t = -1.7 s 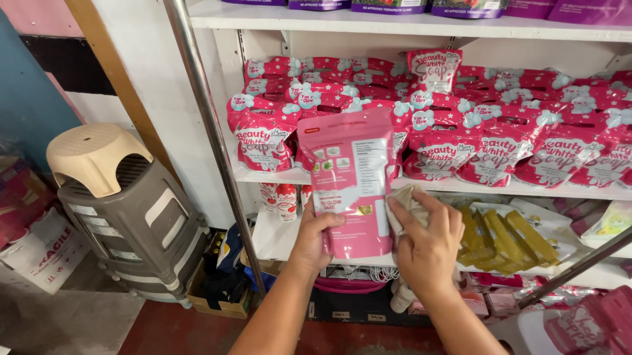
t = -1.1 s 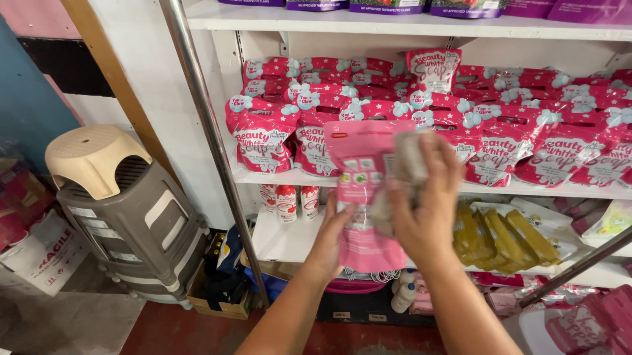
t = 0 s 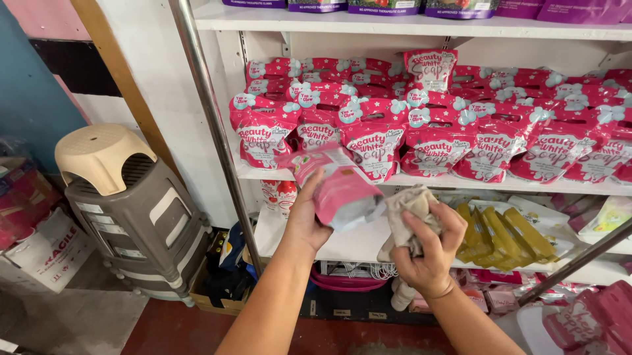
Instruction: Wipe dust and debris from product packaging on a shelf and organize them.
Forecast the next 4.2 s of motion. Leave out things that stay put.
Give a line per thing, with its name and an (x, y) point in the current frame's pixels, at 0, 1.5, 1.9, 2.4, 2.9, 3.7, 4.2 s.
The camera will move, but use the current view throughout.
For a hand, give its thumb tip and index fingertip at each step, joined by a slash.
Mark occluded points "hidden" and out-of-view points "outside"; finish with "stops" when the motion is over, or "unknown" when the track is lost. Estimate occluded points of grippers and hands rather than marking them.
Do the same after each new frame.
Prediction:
pink Shepu Appu juice pouch: (338, 185) (371, 174) (373, 170) (367, 176) (374, 166) (388, 165) (380, 179)
beige cleaning cloth: (410, 217) (392, 247) (396, 234) (410, 228) (391, 235) (403, 227) (390, 230)
left hand: (318, 169)/(338, 170) (371, 226)/(346, 177) (365, 221)/(349, 170) (356, 204)/(344, 179) (370, 197)/(346, 176) (380, 200)/(356, 176) (361, 209)/(350, 185)
right hand: (406, 238)/(407, 215) (362, 206)/(390, 195) (378, 196)/(380, 182) (388, 197)/(382, 183) (379, 210)/(402, 188) (391, 207)/(410, 182) (381, 212)/(400, 191)

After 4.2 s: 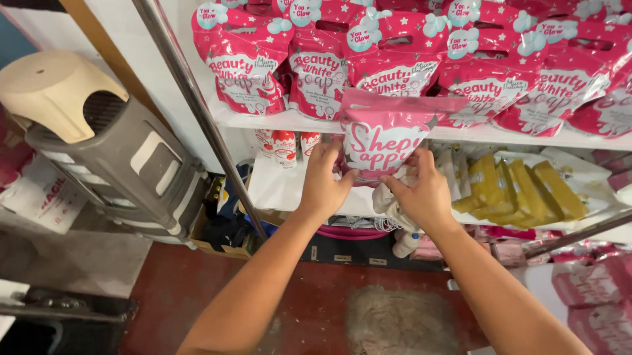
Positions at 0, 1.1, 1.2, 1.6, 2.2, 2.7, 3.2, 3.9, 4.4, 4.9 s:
pink Shepu Appu juice pouch: (385, 136) (361, 176) (360, 177) (361, 177) (361, 169) (363, 164) (367, 168) stops
beige cleaning cloth: (391, 202) (361, 213) (360, 212) (356, 208) (360, 202) (360, 198) (363, 198) (367, 219) (361, 239) (406, 277)
left hand: (357, 174)/(344, 142) (350, 194)/(339, 173) (349, 194)/(338, 173) (349, 192)/(338, 174) (350, 186)/(338, 173) (350, 181)/(339, 169) (350, 196)/(341, 173) (354, 215)/(352, 185) (338, 221)/(349, 191) (384, 251)/(410, 225)
right hand: (383, 178)/(411, 153) (361, 198)/(375, 184) (360, 198)/(373, 184) (359, 196)/(372, 183) (360, 189)/(373, 178) (360, 184)/(373, 174) (353, 196)/(390, 178) (370, 224)/(381, 195) (371, 248)/(381, 214) (415, 291)/(438, 258)

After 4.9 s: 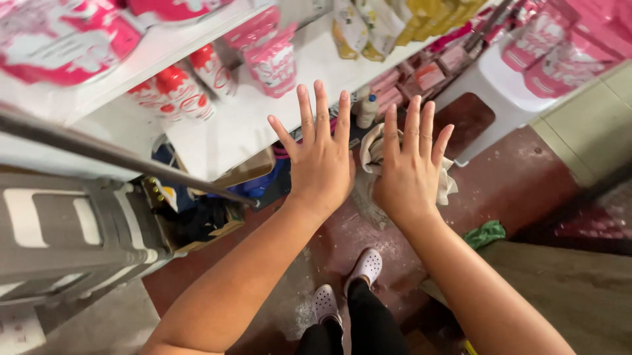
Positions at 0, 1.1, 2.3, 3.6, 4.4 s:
pink Shepu Appu juice pouch: (565, 65) (565, 65) (565, 65) (565, 65) (579, 82)
beige cleaning cloth: (375, 153) outside outside outside outside
left hand: (336, 144)/(344, 93) (606, 57)/outside outside (617, 58)/outside (623, 57)/outside
right hand: (392, 160)/(394, 108) outside outside outside outside

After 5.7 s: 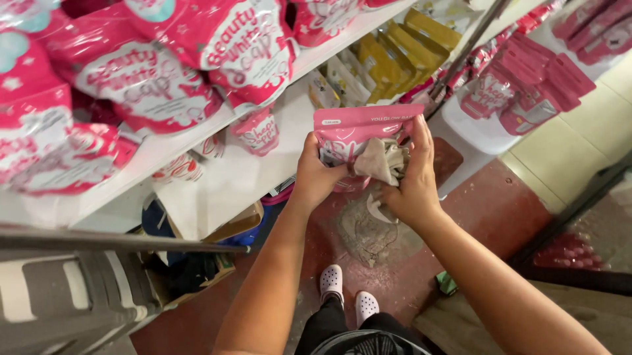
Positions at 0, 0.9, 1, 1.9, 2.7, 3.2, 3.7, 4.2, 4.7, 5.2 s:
pink Shepu Appu juice pouch: (357, 140) (205, 195) (181, 186) (107, 148) (118, 72) (73, 84) (121, 130) (101, 120) (91, 102) (40, 82)
beige cleaning cloth: (381, 165) (242, 225) (218, 223) (166, 160) (180, 62) (25, 159) outside (8, 44) (47, 33) (183, 91)
left hand: (355, 166)/(335, 135) (212, 218)/(165, 195) (190, 215)/(142, 188) (90, 186)/(43, 155) (96, 120)/(93, 105) (41, 182)/(67, 141) (99, 175)/(85, 161) (99, 169)/(80, 158) (62, 157)/(57, 138) (15, 138)/(0, 113)
right hand: (386, 176)/(421, 117) (260, 228)/(234, 164) (237, 223)/(204, 161) (166, 185)/(138, 130) (203, 67)/(159, 4) (58, 177)/outside (99, 7)/outside (65, 70)/outside (102, 54)/outside (221, 98)/(172, 50)

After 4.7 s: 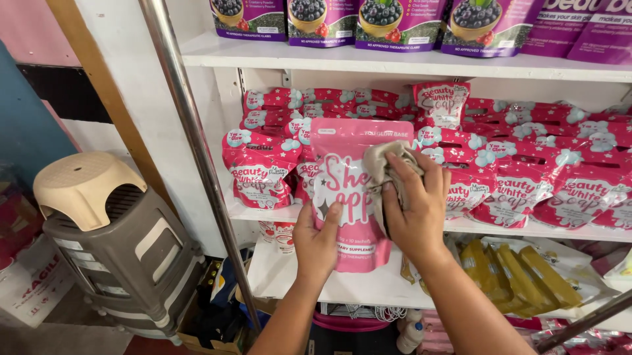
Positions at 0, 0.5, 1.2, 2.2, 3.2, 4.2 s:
pink Shepu Appu juice pouch: (357, 192) (349, 176) (344, 169) (352, 182) (364, 157) (355, 178)
beige cleaning cloth: (387, 173) (413, 216) (340, 225) (411, 201) (360, 194) (423, 145)
left hand: (337, 206)/(334, 196) (333, 190)/(327, 177) (314, 191)/(321, 183) (310, 190)/(324, 191) (355, 189)/(363, 170) (361, 215)/(357, 190)
right hand: (394, 186)/(398, 157) (424, 229)/(427, 202) (347, 245)/(333, 221) (414, 203)/(422, 175) (351, 228)/(371, 174) (426, 170)/(424, 146)

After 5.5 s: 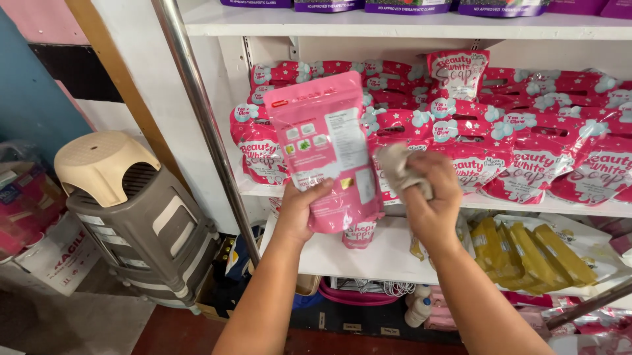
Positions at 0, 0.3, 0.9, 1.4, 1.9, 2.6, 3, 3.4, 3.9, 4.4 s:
pink Shepu Appu juice pouch: (328, 156) (357, 166) (361, 167) (334, 146) (311, 155) (309, 148) (322, 152) (324, 155) (368, 145) (374, 154)
beige cleaning cloth: (399, 170) (397, 145) (398, 154) (332, 200) (409, 187) (391, 193) (445, 181) (423, 198) (367, 228) (393, 214)
left hand: (329, 182)/(326, 164) (350, 193)/(352, 176) (335, 178)/(352, 179) (311, 164)/(337, 171) (280, 148)/(304, 141) (330, 169)/(317, 149) (330, 189)/(327, 164) (333, 193)/(330, 166) (363, 197)/(336, 158) (348, 194)/(319, 157)
right hand: (408, 187)/(403, 165) (402, 167)/(405, 134) (394, 178)/(399, 138) (345, 237)/(325, 210) (414, 211)/(407, 187) (408, 207)/(399, 187) (485, 158)/(459, 157) (439, 165)/(437, 165) (344, 197)/(373, 174) (383, 179)/(383, 178)

